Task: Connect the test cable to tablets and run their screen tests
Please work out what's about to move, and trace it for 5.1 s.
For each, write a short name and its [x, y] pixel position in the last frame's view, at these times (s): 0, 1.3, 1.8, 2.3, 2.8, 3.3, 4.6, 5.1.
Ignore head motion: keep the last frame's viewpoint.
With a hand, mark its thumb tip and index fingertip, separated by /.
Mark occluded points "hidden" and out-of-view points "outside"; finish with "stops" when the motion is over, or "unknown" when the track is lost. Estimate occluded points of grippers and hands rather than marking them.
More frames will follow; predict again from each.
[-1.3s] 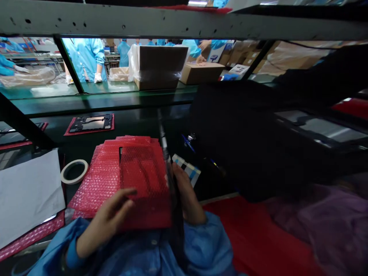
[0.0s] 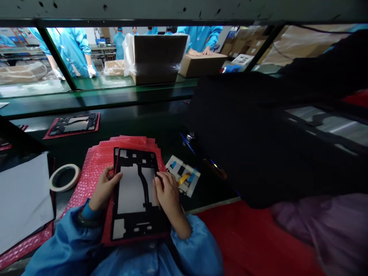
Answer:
black tablet screen assembly: [137, 193] hidden [123, 180] stops
yellow flex test cable: [183, 179] [171, 172] [161, 165] [161, 168] [153, 175] [150, 180] stops
red bubble wrap sleeve: [135, 198] [125, 183] stops
right hand: [158, 177]/[155, 174] [168, 174]/[170, 166] [161, 169]/[157, 165] [162, 171]/[156, 166] [155, 175]/[153, 177] [150, 180]/[148, 181] [146, 184]/[144, 182] [150, 183]/[147, 184]

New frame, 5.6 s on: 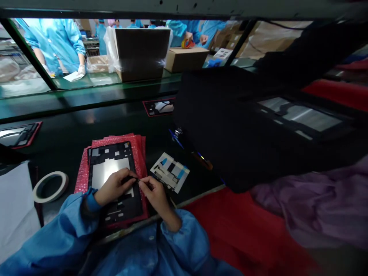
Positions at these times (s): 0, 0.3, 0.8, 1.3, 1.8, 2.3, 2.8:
left hand: [134, 179]/[136, 179] [134, 180]/[137, 180] [134, 181]/[136, 182] [134, 179]/[135, 179] [134, 180]/[135, 182] [134, 179]/[136, 180] [98, 178]/[96, 162]
right hand: [140, 182]/[139, 185] [140, 182]/[138, 185] [140, 182]/[139, 185] [139, 182]/[139, 186] [138, 183]/[138, 186] [138, 179]/[137, 180] [116, 213]/[111, 208]

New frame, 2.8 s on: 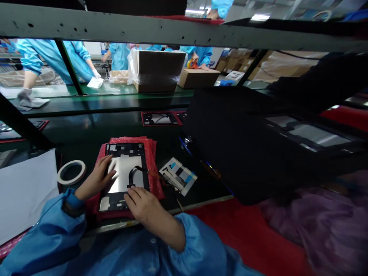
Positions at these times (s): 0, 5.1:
right hand: [128, 203]/[124, 198] [126, 207]/[132, 175]

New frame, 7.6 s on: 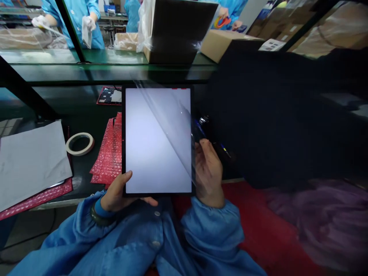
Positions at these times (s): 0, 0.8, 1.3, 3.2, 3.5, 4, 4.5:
clear protective film: [173, 126] [171, 126] [172, 130] [173, 128] [173, 127] [172, 128] [158, 140]
left hand: [131, 169]/[154, 178] [130, 169]/[150, 180] [122, 163]/[149, 168] [124, 158]/[153, 165] [121, 160]/[151, 170] [121, 160]/[152, 173] [131, 162]/[149, 170]
right hand: [205, 139]/[201, 142] [203, 137]/[199, 140] [203, 137]/[200, 143] [203, 134]/[202, 139] [212, 132]/[208, 139] [222, 131]/[209, 141] [230, 140]/[208, 144]

